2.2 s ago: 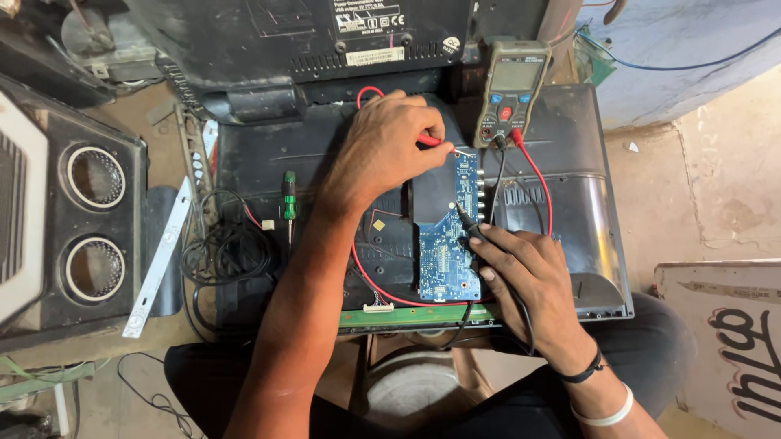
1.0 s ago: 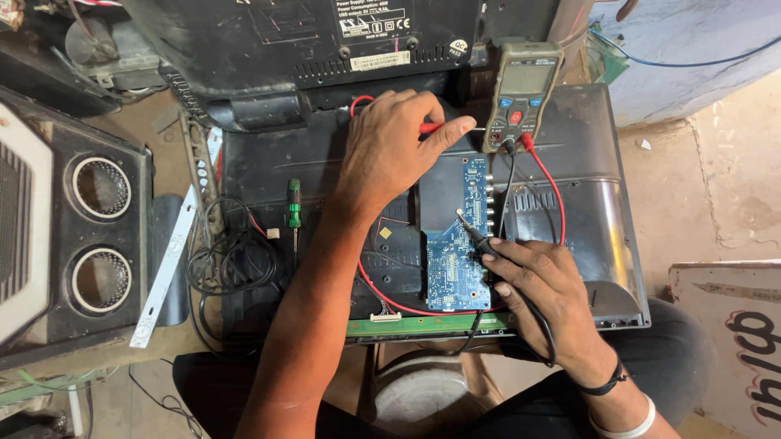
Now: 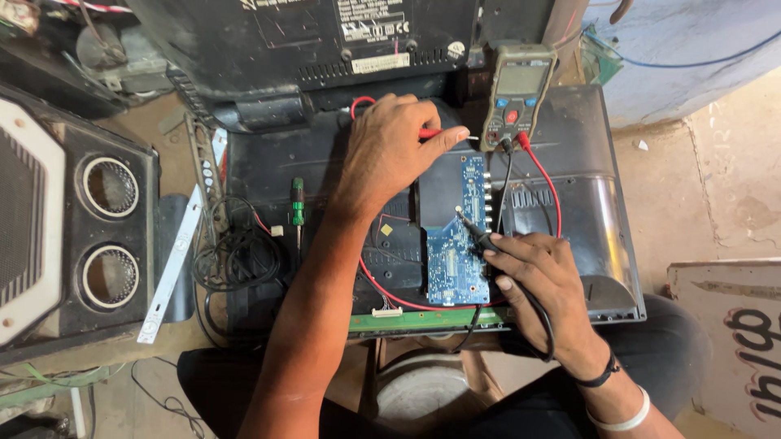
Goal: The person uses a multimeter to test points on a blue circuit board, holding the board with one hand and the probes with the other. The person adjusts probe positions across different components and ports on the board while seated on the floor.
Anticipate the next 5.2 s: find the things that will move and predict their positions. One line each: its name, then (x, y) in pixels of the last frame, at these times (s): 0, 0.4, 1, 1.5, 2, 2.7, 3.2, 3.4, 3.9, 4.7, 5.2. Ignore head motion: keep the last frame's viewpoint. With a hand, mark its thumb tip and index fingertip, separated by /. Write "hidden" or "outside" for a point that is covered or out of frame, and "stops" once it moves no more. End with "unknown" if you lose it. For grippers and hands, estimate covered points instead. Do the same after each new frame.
blue circuit board: (456, 228) (456, 228) (456, 228) (456, 228) (456, 228) (456, 228) (454, 231) (460, 233) (486, 242) (474, 268) (476, 265)
red multimeter probe: (431, 133) (434, 139) (442, 148) (441, 145) (443, 147) (446, 148) (447, 165) (447, 166) (420, 146) (410, 162) (417, 171)
black multimeter probe: (481, 239) (483, 236) (483, 237) (483, 238) (484, 239) (494, 231) (519, 235) (519, 238) (564, 272) (531, 276) (540, 287)
left hand: (466, 136)/(429, 135) (466, 152)/(435, 144) (461, 160)/(446, 151) (456, 156)/(442, 148) (460, 158)/(445, 150) (460, 157)/(441, 151) (477, 180)/(463, 155) (481, 182)/(472, 157) (468, 199)/(465, 173) (453, 231)/(455, 215) (438, 237)/(462, 226)
right hand: (501, 276)/(492, 253) (503, 274)/(496, 248) (500, 275)/(494, 250) (500, 276)/(494, 251) (501, 276)/(494, 251) (509, 272)/(505, 247) (526, 262)/(527, 239) (532, 264)/(531, 244) (565, 309)/(578, 265) (480, 347)/(502, 298) (488, 343)/(508, 301)

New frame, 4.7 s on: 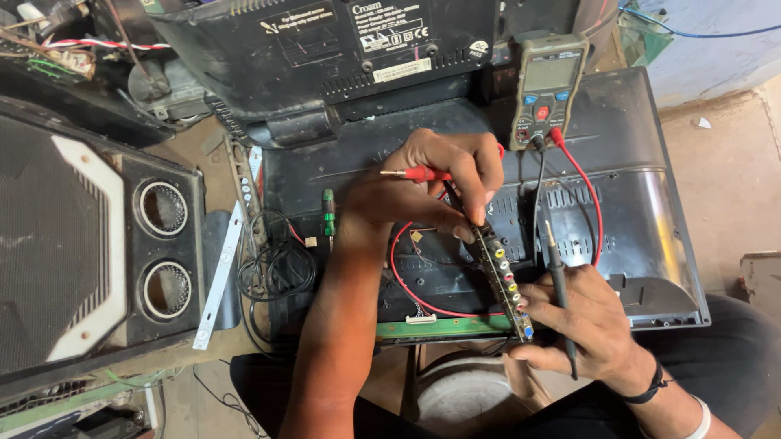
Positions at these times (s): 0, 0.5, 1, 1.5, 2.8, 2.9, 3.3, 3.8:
blue circuit board: (498, 274) (496, 272) (493, 271) (478, 271) (491, 285) (502, 279) (523, 265) (522, 236)
red multimeter probe: (421, 174) (429, 183) (427, 180) (443, 188) (410, 187) (413, 184) stops
black multimeter probe: (559, 280) (570, 292) (576, 293) (583, 320) (614, 295) (624, 290) (633, 271) (623, 289)
left hand: (469, 242)/(471, 226) (454, 248)/(478, 236) (448, 251)/(466, 237) (440, 269)/(492, 229) (406, 255)/(487, 212) (415, 249)/(486, 209) (422, 231)/(484, 207) (422, 229)/(496, 188)
right hand: (508, 355)/(528, 304) (516, 351)/(536, 307) (517, 343)/(534, 302) (518, 346)/(533, 319) (549, 326)/(562, 307) (562, 324)/(574, 298) (592, 325)/(601, 291) (607, 288)/(590, 271)

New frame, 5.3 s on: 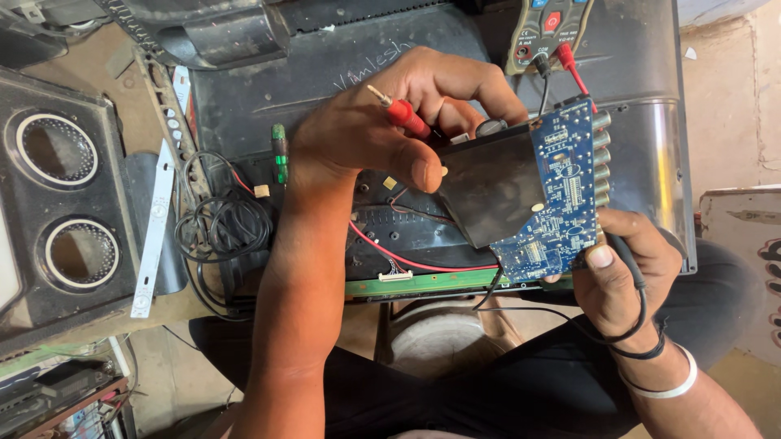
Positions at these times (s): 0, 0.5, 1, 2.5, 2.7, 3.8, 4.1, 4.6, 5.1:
blue circuit board: (527, 195) (532, 195) (533, 194) (484, 218) (474, 217) (473, 215) (545, 190) (497, 161) (465, 172)
red multimeter probe: (405, 116) (405, 116) (406, 115) (389, 85) (386, 86) (394, 86) (398, 77) (412, 45) (430, 46)
black multimeter probe: (622, 252) (629, 258) (630, 257) (614, 261) (596, 259) (588, 255) (653, 219) (603, 199) (572, 197)
left hand: (419, 188)/(511, 133) (412, 185)/(507, 132) (414, 187)/(505, 134) (449, 137)/(501, 86) (446, 139)/(502, 83) (444, 136)/(506, 90) (462, 113)/(496, 102) (472, 41)/(462, 38) (468, 40)/(449, 36)
right hand: (603, 249)/(585, 225) (601, 250)/(593, 228) (603, 248)/(595, 226) (519, 273)/(528, 271) (502, 274)/(516, 269) (496, 279)/(515, 269) (600, 255)/(616, 227) (531, 249)/(554, 207) (580, 290)/(559, 213)

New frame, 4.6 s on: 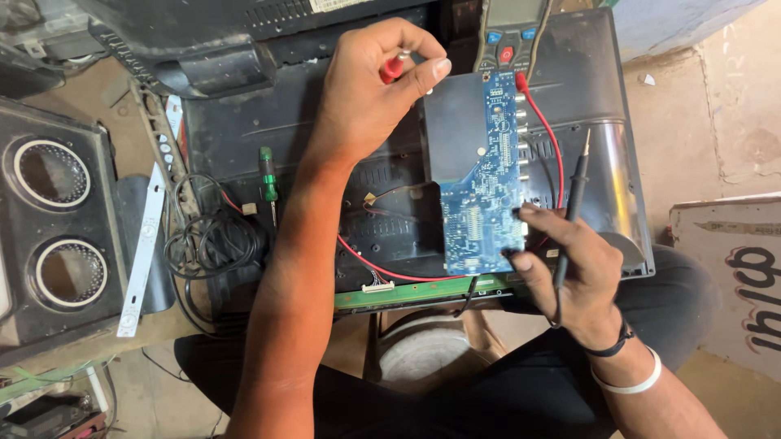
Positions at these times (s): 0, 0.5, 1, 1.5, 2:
blue circuit board: (476, 173) (445, 183) (451, 193) stops
red multimeter probe: (393, 69) (410, 71) (418, 82) (418, 67) (422, 81)
black multimeter probe: (574, 205) (543, 203) (526, 219) (526, 218) (521, 227)
left hand: (447, 65)/(438, 63) (444, 65)/(427, 62) (454, 82)/(411, 9) (462, 83)/(403, 50) (438, 87)/(416, 44)
right hand: (511, 254)/(530, 214) (555, 287)/(533, 219) (530, 241)/(550, 241) (531, 239)/(544, 235) (518, 243)/(532, 232)

